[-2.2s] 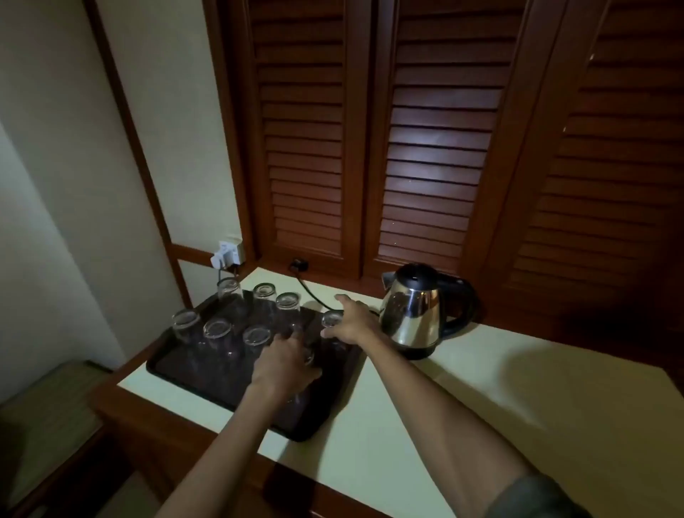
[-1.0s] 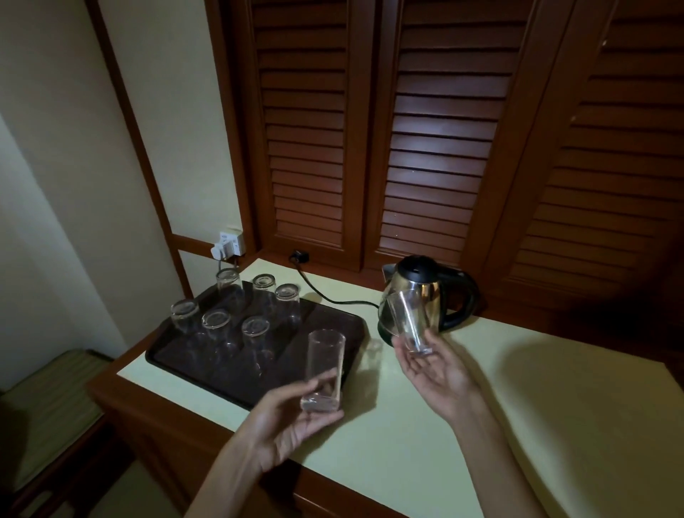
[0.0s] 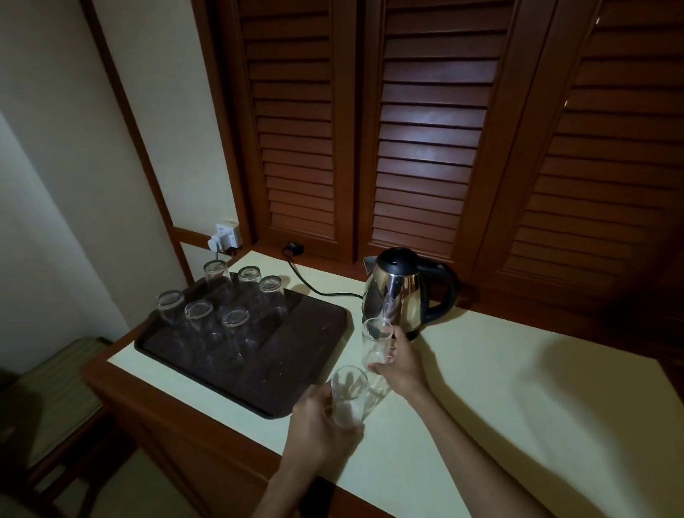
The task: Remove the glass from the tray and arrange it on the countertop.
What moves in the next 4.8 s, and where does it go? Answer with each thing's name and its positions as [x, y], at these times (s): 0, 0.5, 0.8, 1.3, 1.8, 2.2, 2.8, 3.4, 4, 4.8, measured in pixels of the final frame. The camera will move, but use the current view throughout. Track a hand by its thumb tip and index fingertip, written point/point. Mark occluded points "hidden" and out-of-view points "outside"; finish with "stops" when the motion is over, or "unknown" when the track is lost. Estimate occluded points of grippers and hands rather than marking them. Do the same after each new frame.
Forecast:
clear drinking glass: [240, 334] [240, 334] [238, 335] [242, 334] [248, 301] [295, 324] [446, 430] [439, 436] stops
clear drinking glass: [274, 296] [274, 296] [270, 294] [275, 294] [301, 263] [370, 294] [456, 365] stops
clear drinking glass: [204, 324] [204, 324] [204, 324] [204, 324] [204, 324] [204, 324] [204, 324] [204, 324] [203, 327] [217, 308]
clear drinking glass: [251, 284] [251, 284] [251, 284] [251, 284] [251, 284] [251, 284] [251, 284] [251, 284] [252, 283] [264, 268]
left hand: [364, 415]/[353, 396] [243, 338]/[233, 303] [240, 327]/[233, 314] [235, 315]/[230, 311] [225, 302]/[240, 313] [304, 360]/[305, 330] [485, 470]/[439, 428] [321, 374]/[318, 346] [211, 308]/[199, 288] [202, 285]/[199, 306]
right hand: [366, 373]/[383, 334] [284, 300]/[280, 281] [257, 301]/[270, 267] [263, 299]/[275, 275] [304, 261]/[304, 276] [362, 313]/[362, 291] [438, 393]/[455, 361] [393, 319]/[386, 297] [236, 288]/[245, 256] [261, 263]/[273, 265]

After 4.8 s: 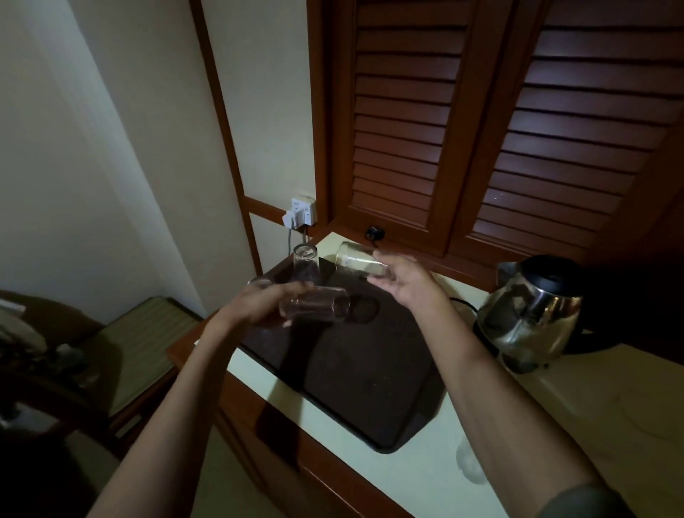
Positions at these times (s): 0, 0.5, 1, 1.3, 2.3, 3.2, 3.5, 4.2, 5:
clear drinking glass: [315, 305] [395, 334] outside outside hidden hidden hidden outside outside
clear drinking glass: [362, 261] [498, 278] outside outside hidden hidden hidden outside outside
clear drinking glass: [260, 286] [260, 286] [260, 286] [260, 286] [260, 286] [263, 298] [279, 282] outside outside
clear drinking glass: [307, 264] [307, 264] [307, 264] [307, 264] [307, 264] [309, 268] [346, 238] outside outside
left hand: [310, 281]/[299, 302] [444, 379]/[423, 354] outside outside [339, 330]/[337, 320] [265, 277]/[246, 275] [255, 279]/[268, 299] outside outside
right hand: [369, 258]/[380, 260] [505, 308]/[484, 304] outside outside [412, 318]/[404, 295] [299, 269]/[303, 244] [357, 235]/[357, 245] outside outside

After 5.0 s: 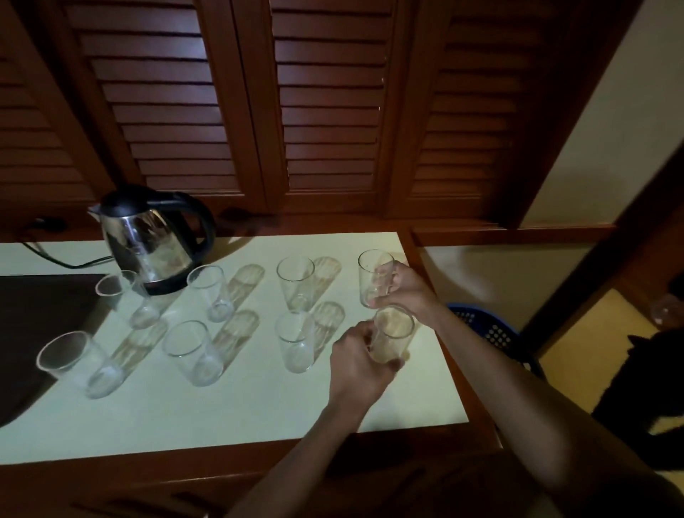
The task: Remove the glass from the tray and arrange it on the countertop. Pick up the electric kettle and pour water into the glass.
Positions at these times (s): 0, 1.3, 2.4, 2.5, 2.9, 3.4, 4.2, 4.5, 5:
steel electric kettle: [147, 239] [153, 239] [133, 192] [125, 179] [129, 224] [159, 404] [147, 441] [149, 441] [125, 470]
clear drinking glass: [81, 365] [81, 365] [81, 365] [81, 365] [81, 365] [81, 365] [85, 360] [82, 374] [74, 413]
clear drinking glass: [390, 335] hidden hidden hidden hidden hidden [257, 406] stops
clear drinking glass: [376, 278] hidden hidden hidden hidden [325, 304] stops
left hand: [412, 360]/[386, 336] [125, 189]/[128, 185] [94, 124]/[108, 117] [81, 102]/[99, 92] [56, 94]/[100, 83] outside/[18, 257] [98, 377]/[60, 334] [89, 401]/[60, 345] [68, 454]/[56, 384]
right hand: [368, 310]/[376, 278] [158, 210]/[178, 210] [121, 152]/[154, 152] [125, 137]/[142, 132] [139, 158]/[163, 159] [119, 398]/[190, 358] [95, 445]/[169, 429] [97, 449]/[173, 399] [90, 465]/[99, 443]

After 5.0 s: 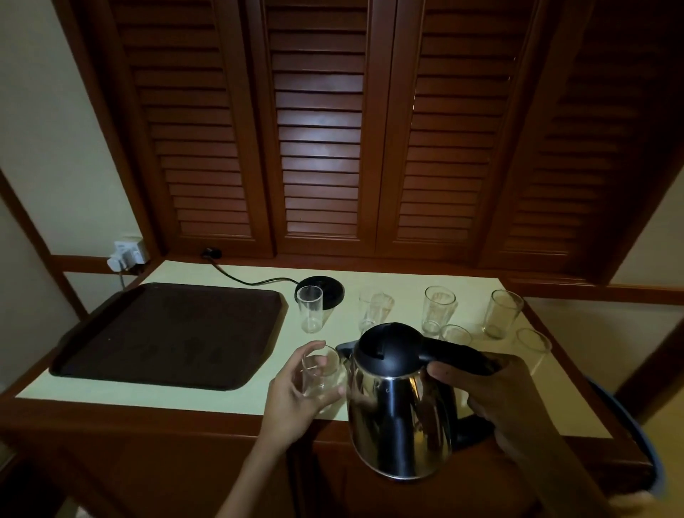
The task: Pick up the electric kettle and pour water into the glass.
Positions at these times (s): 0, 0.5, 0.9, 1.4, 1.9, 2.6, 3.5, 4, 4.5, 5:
steel electric kettle: [401, 402] [408, 408] [410, 409] [410, 413] [411, 408] [410, 406] [414, 403] [417, 400] [418, 385] [434, 381]
clear drinking glass: [322, 374] [329, 381] [330, 379] [330, 380] [328, 382] [327, 383] [329, 383] [332, 381] [318, 353] [316, 342]
left hand: [347, 392]/[326, 347] [353, 401]/[336, 355] [356, 402]/[338, 355] [351, 405]/[335, 358] [351, 406]/[334, 359] [350, 404]/[332, 359] [352, 404]/[335, 360] [356, 401]/[339, 357] [342, 373]/[324, 334] [338, 354]/[320, 322]
right hand: [430, 373]/[435, 361] [427, 377]/[448, 377] [428, 380]/[434, 366] [423, 378]/[428, 366] [424, 374]/[432, 366] [425, 370]/[430, 360] [420, 364]/[446, 371] [430, 365]/[442, 364] [447, 366]/[459, 363] [461, 362]/[486, 372]

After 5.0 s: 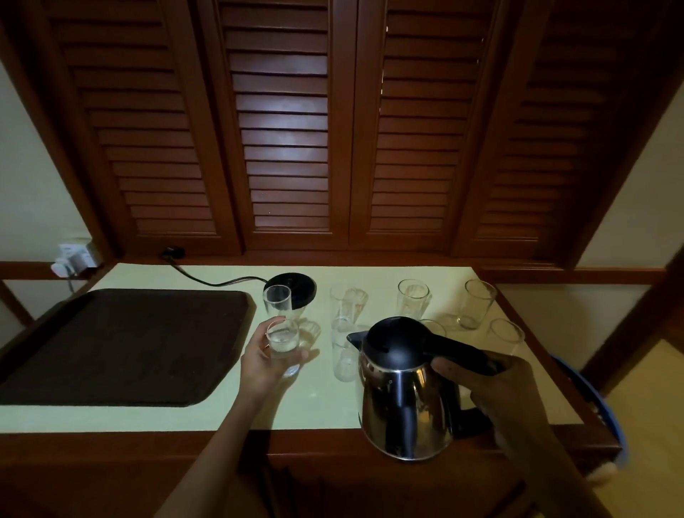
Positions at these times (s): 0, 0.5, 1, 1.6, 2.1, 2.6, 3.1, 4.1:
steel electric kettle: [405, 388] [431, 395] [441, 397] [439, 406] [441, 425] [447, 431] stops
clear drinking glass: [345, 355] [345, 355] [348, 349] [346, 372] [351, 388] [352, 395] [350, 395] [346, 400]
left hand: [307, 358]/[287, 325] [326, 403]/[320, 380] [371, 372]/[344, 325] [365, 400]/[349, 352] [367, 419]/[353, 364] [371, 424]/[357, 367] [369, 426]/[355, 367] [363, 429]/[350, 371]
right hand: [432, 365]/[459, 376] [461, 370]/[498, 382] [470, 375]/[504, 391] [463, 376]/[487, 368] [461, 389]/[474, 375] [459, 382]/[491, 391] stops

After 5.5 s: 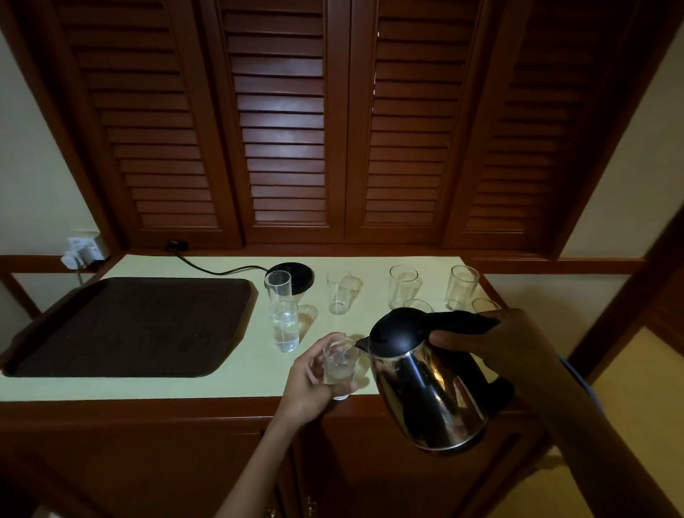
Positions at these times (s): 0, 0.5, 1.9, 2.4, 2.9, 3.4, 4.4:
steel electric kettle: [424, 378] [422, 374] [409, 334] [460, 341] [502, 348] [502, 343] [469, 353]
clear drinking glass: [340, 367] [340, 364] [340, 325] [345, 328] stops
clear drinking glass: [418, 307] [418, 307] hidden hidden [425, 313] [426, 322] [399, 354]
left hand: [354, 393]/[345, 344] [357, 389]/[343, 339] [357, 348]/[339, 310] [388, 385]/[381, 366] [439, 336]/[408, 303] [432, 346]/[407, 315] [399, 379]/[377, 341]
right hand: [432, 337]/[459, 340] [430, 336]/[452, 339] [437, 306]/[454, 318] [494, 312]/[506, 323] [541, 319]/[534, 329] [537, 312]/[527, 328] [471, 322]/[478, 322]

